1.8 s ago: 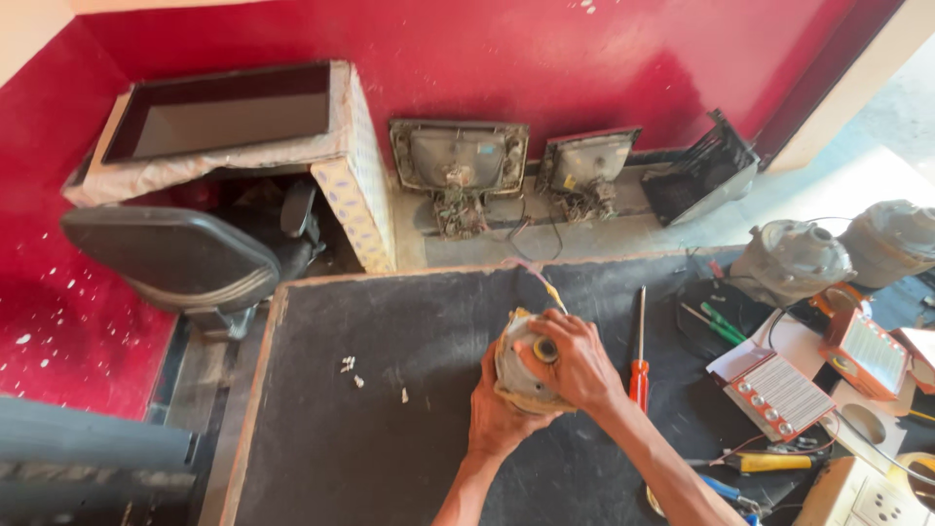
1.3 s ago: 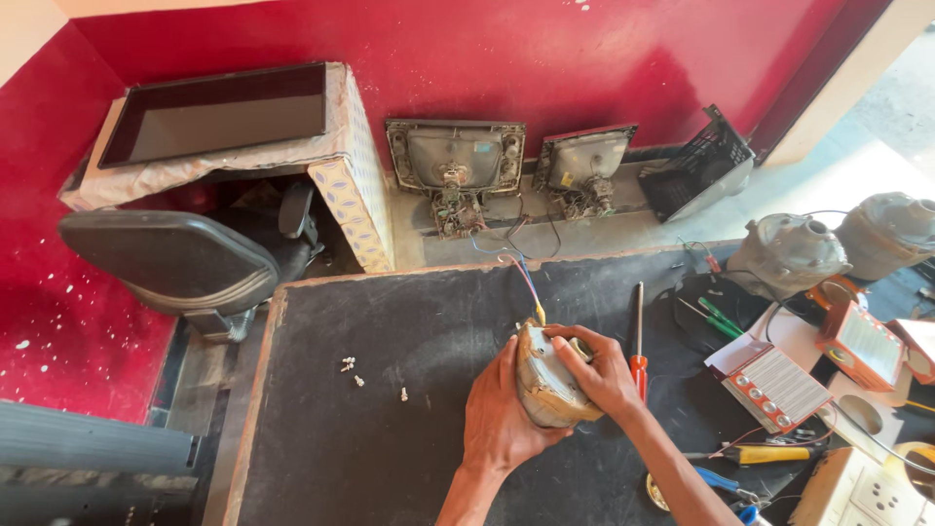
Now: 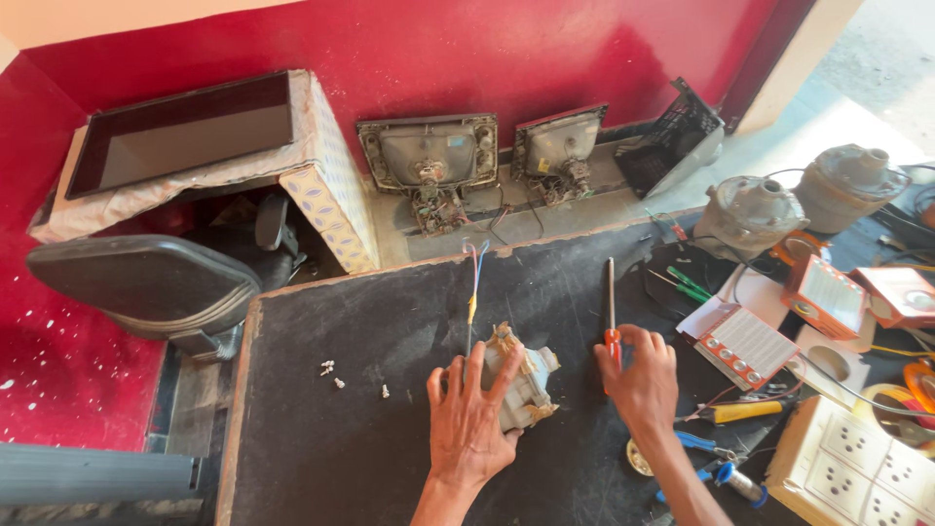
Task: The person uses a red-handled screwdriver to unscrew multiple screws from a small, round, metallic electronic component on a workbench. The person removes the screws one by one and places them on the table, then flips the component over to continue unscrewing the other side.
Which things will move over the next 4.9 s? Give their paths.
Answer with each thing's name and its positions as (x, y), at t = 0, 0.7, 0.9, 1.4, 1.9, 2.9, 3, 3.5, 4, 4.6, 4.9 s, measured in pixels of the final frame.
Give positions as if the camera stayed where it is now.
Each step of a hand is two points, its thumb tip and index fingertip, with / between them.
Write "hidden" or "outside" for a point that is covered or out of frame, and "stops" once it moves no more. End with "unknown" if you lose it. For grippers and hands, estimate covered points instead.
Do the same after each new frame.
round metal speaker driver unit with wires: (511, 383) (518, 369) (520, 367) (524, 371) stops
long red-handled screwdriver: (611, 333) (673, 354) (667, 358) (664, 353) (661, 350) (657, 344) (658, 341) (656, 339) (653, 334) (656, 337) (659, 340)
left hand: (519, 436)/(515, 339) (556, 405)/(530, 346) (558, 402)/(532, 341) (561, 389)/(532, 339) (559, 386)/(536, 339) (554, 387)/(535, 342) (555, 388)/(536, 342) (555, 388)/(535, 343) (556, 388)/(535, 342) (577, 411)/(537, 331) (558, 411)/(541, 355)
right hand: (603, 351)/(621, 339) (754, 334)/(773, 312) (739, 330)/(751, 312) (738, 328)/(747, 314) (721, 318)/(728, 312) (742, 330)/(744, 305) (745, 328)/(743, 304) (730, 329)/(733, 308) (668, 333)/(669, 322) (653, 335)/(650, 324) (653, 343)/(645, 333)

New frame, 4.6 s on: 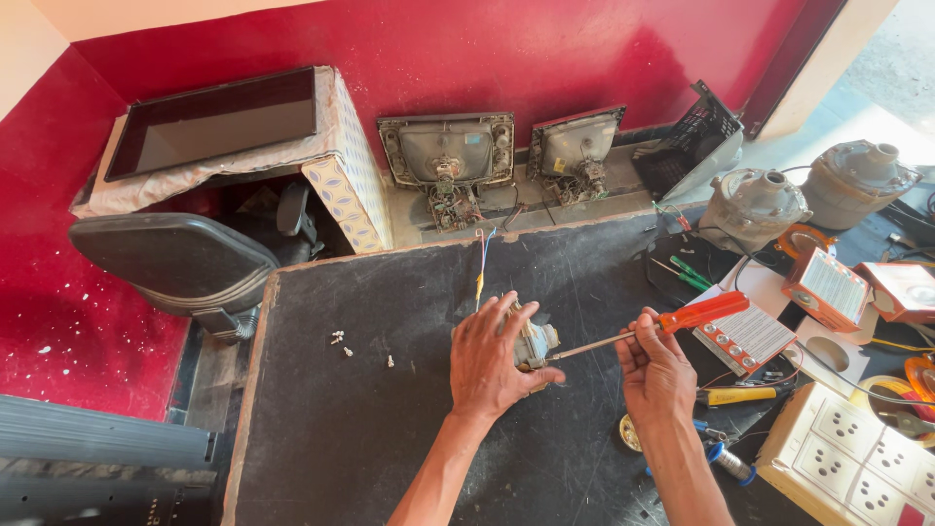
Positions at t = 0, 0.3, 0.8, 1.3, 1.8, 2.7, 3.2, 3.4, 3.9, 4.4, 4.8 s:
round metal speaker driver unit with wires: (522, 343) (522, 346) (520, 350) (504, 351) (505, 350) (510, 350) (523, 355) (510, 369) (482, 376) (504, 363) (508, 362)
long red-handled screwdriver: (654, 326) (658, 329) (654, 329) (650, 329) (653, 328) (596, 301) (600, 320) stops
left hand: (567, 384)/(533, 307) (550, 384)/(536, 329) (552, 389)/(537, 341) (552, 374)/(550, 360) (552, 376)/(549, 361) (546, 371)/(547, 371) (560, 396)/(545, 335) (535, 420)/(510, 318) (518, 415)/(449, 346) (482, 410)/(464, 367) (475, 401)/(466, 400)
right hand: (648, 318)/(646, 310) (646, 325)/(641, 316) (633, 327)/(635, 312) (631, 337)/(635, 318) (627, 338)/(633, 316) (592, 313)/(592, 299) (550, 341)/(536, 330) (542, 348)/(523, 343) (475, 367)/(497, 335) (504, 364)/(524, 322) (569, 378)/(571, 355)

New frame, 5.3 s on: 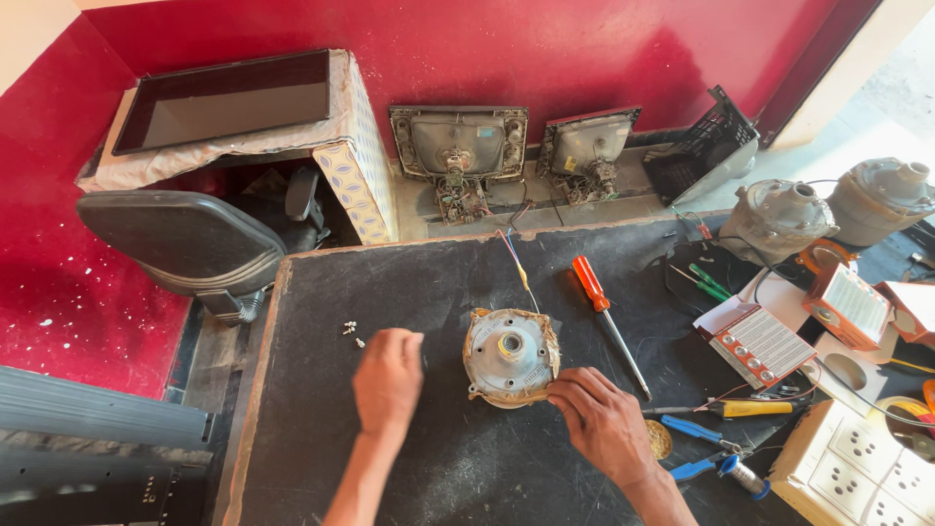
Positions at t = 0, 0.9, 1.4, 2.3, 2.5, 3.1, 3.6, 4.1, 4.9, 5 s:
long red-handled screwdriver: (606, 319) (606, 319) (606, 319) (607, 312) (621, 259) (495, 261) (483, 261) (482, 263) (477, 265) (483, 257)
left hand: (414, 336)/(408, 341) (546, 398)/(546, 382) (541, 407)/(541, 399) (557, 400)/(561, 398) (507, 339)/(515, 329) (457, 325)/(473, 299) (456, 328)/(475, 303) (458, 328)/(477, 302) (477, 307)/(480, 296) (477, 310)/(481, 298)
right hand: (552, 402)/(551, 389) (559, 399)/(559, 388) (558, 396)/(556, 383) (609, 322)/(604, 314) (614, 292)/(611, 273) (486, 258)/(484, 233) (476, 254)/(472, 232) (469, 260)/(470, 240) (443, 262)/(471, 208) (473, 205)/(492, 172)

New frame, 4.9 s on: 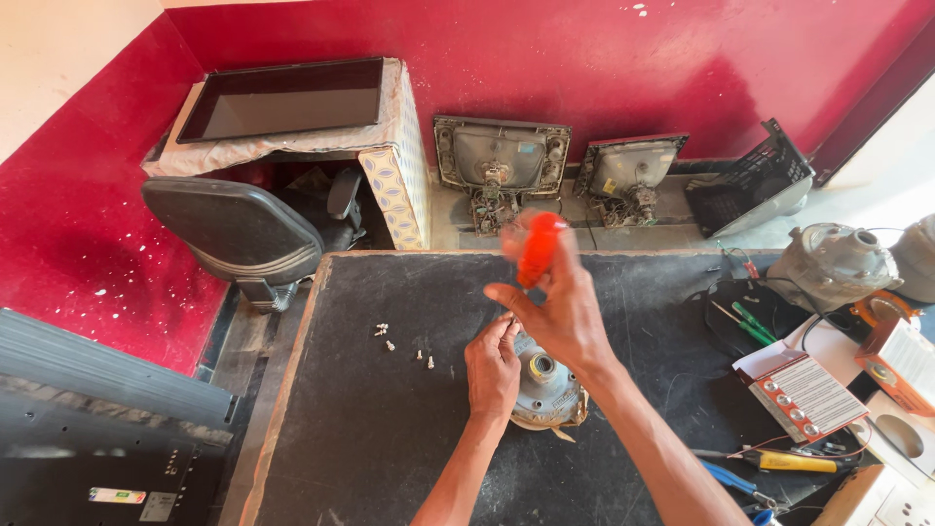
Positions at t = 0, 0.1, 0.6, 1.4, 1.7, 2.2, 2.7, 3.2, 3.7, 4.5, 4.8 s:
long red-handled screwdriver: (527, 282) (538, 275) (524, 282) (527, 251) (521, 256) (514, 267) (521, 272) (520, 268) (515, 267) (614, 286) (630, 355)
left hand: (515, 321)/(519, 310) (515, 324)/(520, 313) (531, 335)/(515, 306) (531, 296)/(525, 289) (527, 299)/(526, 285) (522, 300)/(517, 286) (523, 323)/(517, 310) (510, 334)/(511, 323) (508, 334)/(510, 325) (442, 310)/(445, 299) (395, 350)/(391, 335)
right hand: (494, 275)/(527, 224) (534, 222)/(555, 190) (543, 185)/(533, 249) (486, 223)/(489, 189) (504, 251)/(529, 183) (498, 280)/(508, 248) (506, 288)/(513, 269) (509, 282)/(507, 263) (502, 280)/(503, 265) (606, 298)/(605, 281) (619, 370)/(617, 348)

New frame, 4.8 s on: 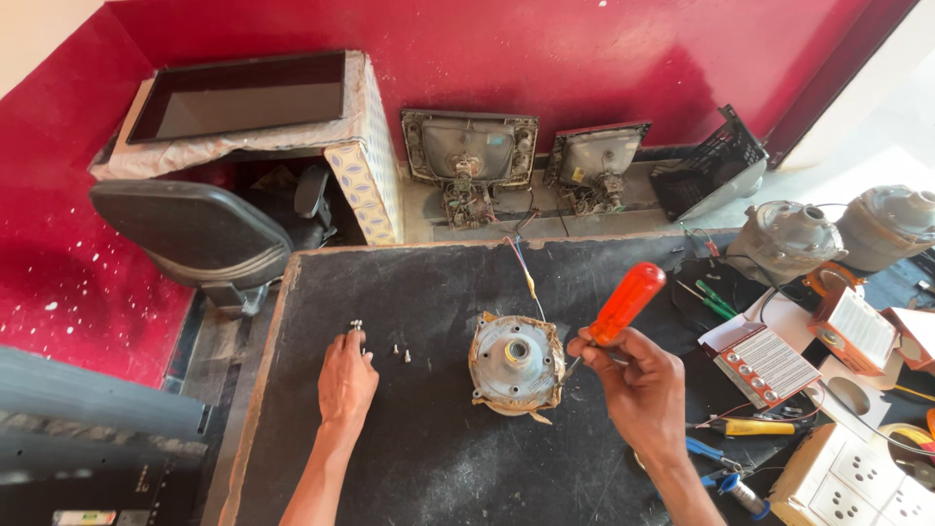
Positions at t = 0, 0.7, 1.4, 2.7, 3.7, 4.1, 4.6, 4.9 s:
round metal speaker driver unit with wires: (516, 364) (519, 361) (523, 359) (523, 351) (523, 351) (521, 347) stops
left hand: (368, 350)/(363, 335) (556, 394)/(566, 387) (573, 400)/(566, 385) (581, 359)/(580, 351) (592, 370)/(582, 346) (568, 381)/(561, 373) stops
right hand: (588, 353)/(585, 332) (582, 367)/(581, 352) (625, 313)/(581, 306) (569, 317)/(598, 219) (567, 337)/(588, 284) (568, 342)/(576, 290) (571, 340)/(568, 318) (571, 339)/(572, 313)

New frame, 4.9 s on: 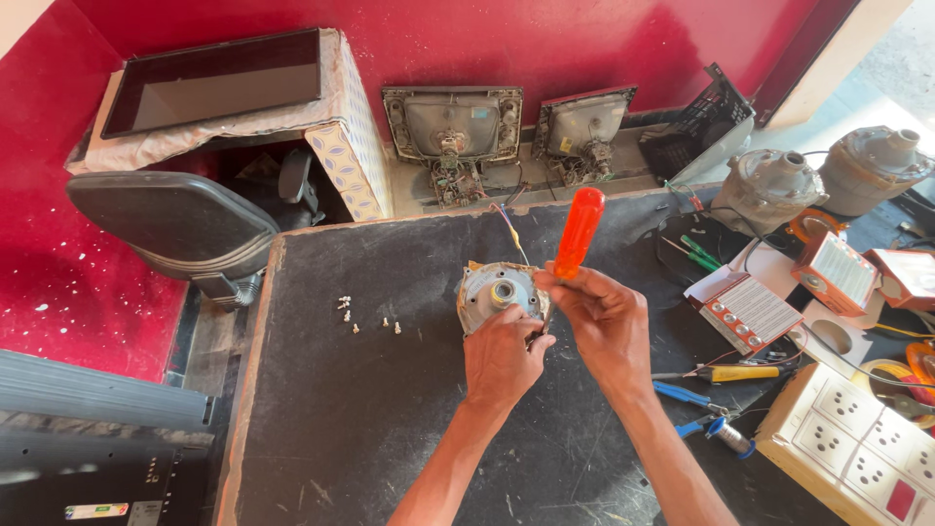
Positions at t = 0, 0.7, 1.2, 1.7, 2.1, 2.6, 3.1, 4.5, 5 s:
long red-handled screwdriver: (564, 278) (588, 271) (601, 237) (570, 218) (559, 212) (553, 209) (552, 201) (556, 194) (549, 188)
left hand: (552, 341)/(542, 330) (558, 335)/(540, 325) (376, 358)/(368, 358) (533, 266)/(540, 249) (545, 252)/(542, 257) (548, 259)/(541, 264) (540, 255)/(536, 261) (547, 255)/(553, 238) (551, 248)/(535, 242)
right hand: (548, 296)/(548, 271) (570, 281)/(569, 249) (586, 235)/(595, 210) (558, 215)/(565, 191) (538, 211)/(561, 187) (582, 98)/(555, 163) (569, 107)/(547, 142) (547, 149)/(551, 90) (534, 158)/(553, 85)

